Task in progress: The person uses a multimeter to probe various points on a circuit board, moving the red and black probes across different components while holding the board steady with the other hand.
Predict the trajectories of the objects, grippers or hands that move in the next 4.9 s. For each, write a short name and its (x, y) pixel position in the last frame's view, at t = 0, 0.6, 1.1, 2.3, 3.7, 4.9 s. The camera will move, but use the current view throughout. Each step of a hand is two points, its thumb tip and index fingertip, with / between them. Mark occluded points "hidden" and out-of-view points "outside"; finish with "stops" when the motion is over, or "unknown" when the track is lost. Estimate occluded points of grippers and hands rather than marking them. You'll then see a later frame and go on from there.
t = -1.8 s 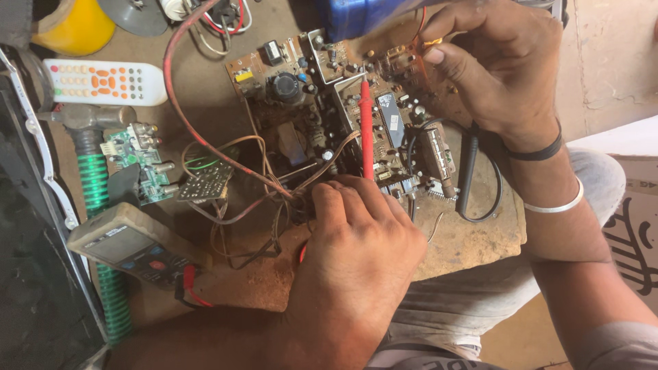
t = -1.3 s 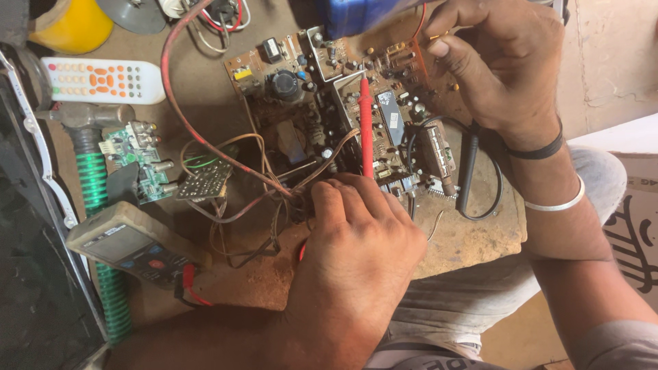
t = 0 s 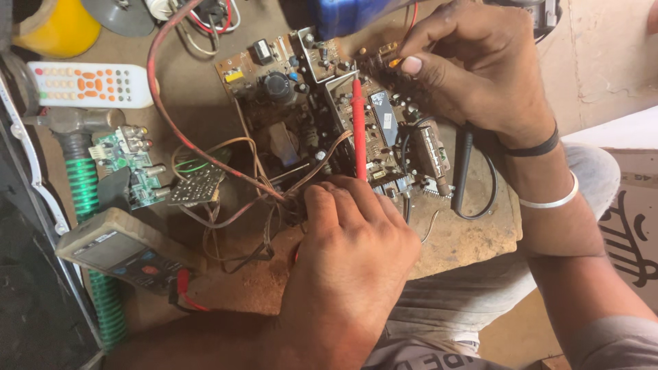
right hand: (407, 63)/(414, 58) (382, 101)/(386, 94) (388, 94)/(388, 86) (392, 90)/(396, 85) (410, 63)/(409, 62) (394, 80)/(396, 79)

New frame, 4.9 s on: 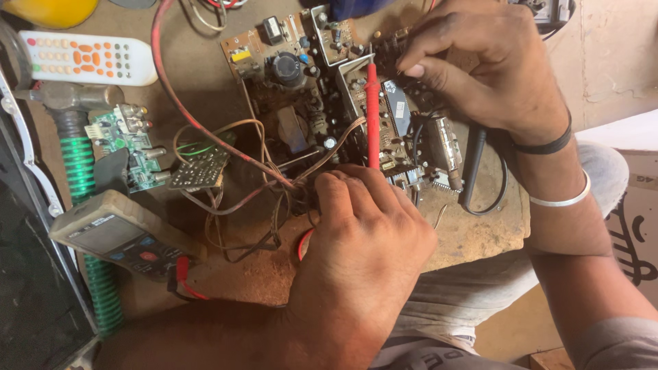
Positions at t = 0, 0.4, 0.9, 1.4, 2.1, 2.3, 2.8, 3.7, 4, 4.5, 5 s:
left hand: (369, 203)/(348, 179) (371, 207)/(349, 180) (372, 206)/(350, 180) (370, 209)/(347, 180) (368, 212)/(347, 183) (376, 213)/(351, 179) (374, 211)/(351, 182) (373, 213)/(349, 182) stops
right hand: (410, 66)/(413, 65) (405, 71)/(403, 58) (401, 74)/(400, 52) (404, 80)/(397, 55) (397, 79)/(402, 68) (397, 80)/(405, 74) (396, 83)/(404, 76) (397, 84)/(406, 79) (400, 87)/(404, 79) (395, 83)/(400, 77) (392, 85)/(398, 81)

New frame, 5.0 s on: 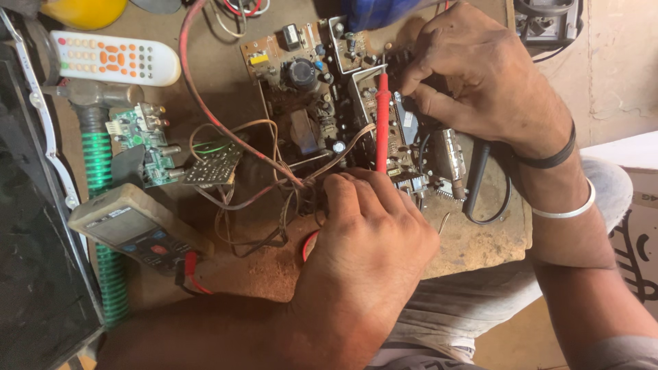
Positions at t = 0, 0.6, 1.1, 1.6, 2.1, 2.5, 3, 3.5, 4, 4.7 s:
right hand: (402, 92)/(408, 89) (432, 54)/(425, 53) (429, 57)/(432, 57) (408, 82)/(415, 78) (417, 79)/(423, 72) (414, 80)/(421, 73) (417, 83)/(423, 74) (414, 83)/(420, 74) (409, 88)/(420, 79) (409, 85)/(418, 80)

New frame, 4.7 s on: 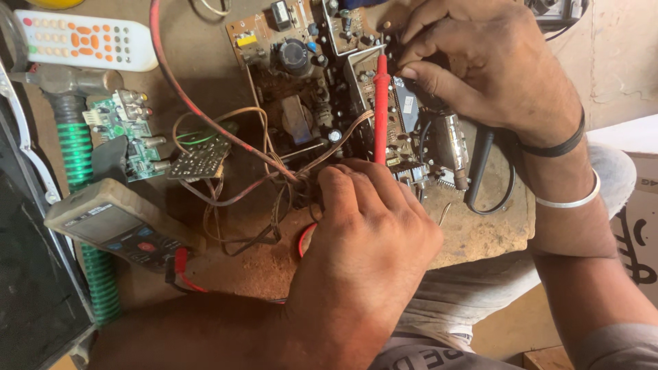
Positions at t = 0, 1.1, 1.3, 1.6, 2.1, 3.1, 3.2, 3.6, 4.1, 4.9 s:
red multimeter probe: (381, 107) (382, 105) (380, 106) (379, 107) (383, 108) (265, 168) (283, 156) (400, 98) (413, 94) (414, 93)
left hand: (377, 207)/(354, 180) (373, 204)/(350, 174) (375, 204)/(351, 177) (375, 205)/(353, 175) (378, 211)/(352, 179) (271, 244)/(269, 240) (293, 224)/(286, 224) (393, 197)/(373, 177) (404, 194)/(380, 170) (406, 194)/(381, 168)
right hand: (409, 70)/(418, 64) (409, 77)/(417, 63) (409, 78)/(415, 66) (408, 76)/(414, 64) (405, 77)/(415, 65) (298, 121)/(302, 109) (316, 111)/(319, 99) (432, 65)/(437, 51) (444, 63)/(447, 48) (442, 63)/(447, 47)

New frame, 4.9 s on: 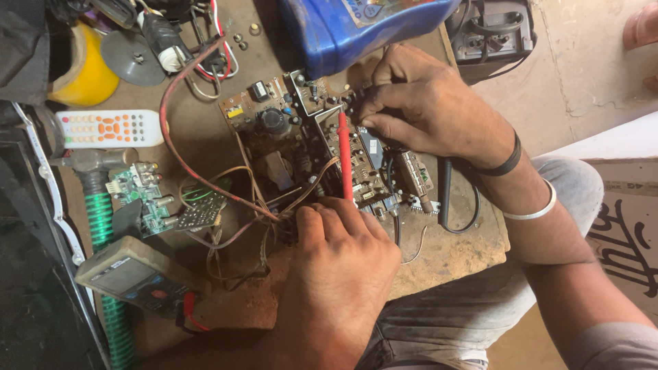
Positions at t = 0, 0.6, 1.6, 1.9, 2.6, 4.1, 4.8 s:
right hand: (367, 128)/(370, 116) (369, 126)/(369, 116) (363, 125)/(369, 113) (369, 125)/(371, 112) (369, 130)/(370, 117) (364, 132)/(368, 119) (444, 94)/(434, 106)

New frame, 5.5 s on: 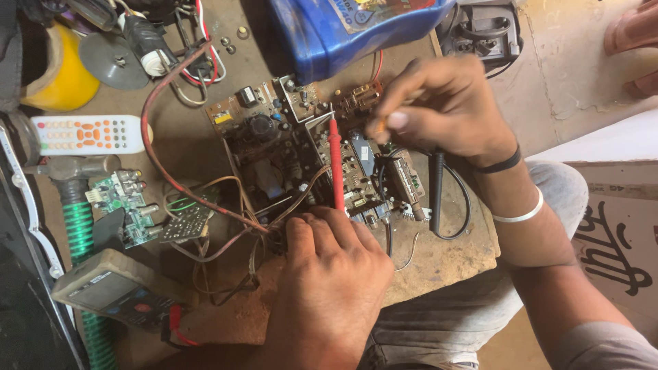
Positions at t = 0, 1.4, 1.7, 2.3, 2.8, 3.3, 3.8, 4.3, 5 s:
right hand: (392, 118)/(387, 114) (361, 141)/(348, 134) (359, 135)/(348, 127) (356, 132)/(351, 126) (353, 133)/(347, 126) (353, 138)/(348, 130) (355, 134)/(345, 130) (371, 121)/(364, 117) (353, 136)/(347, 132)

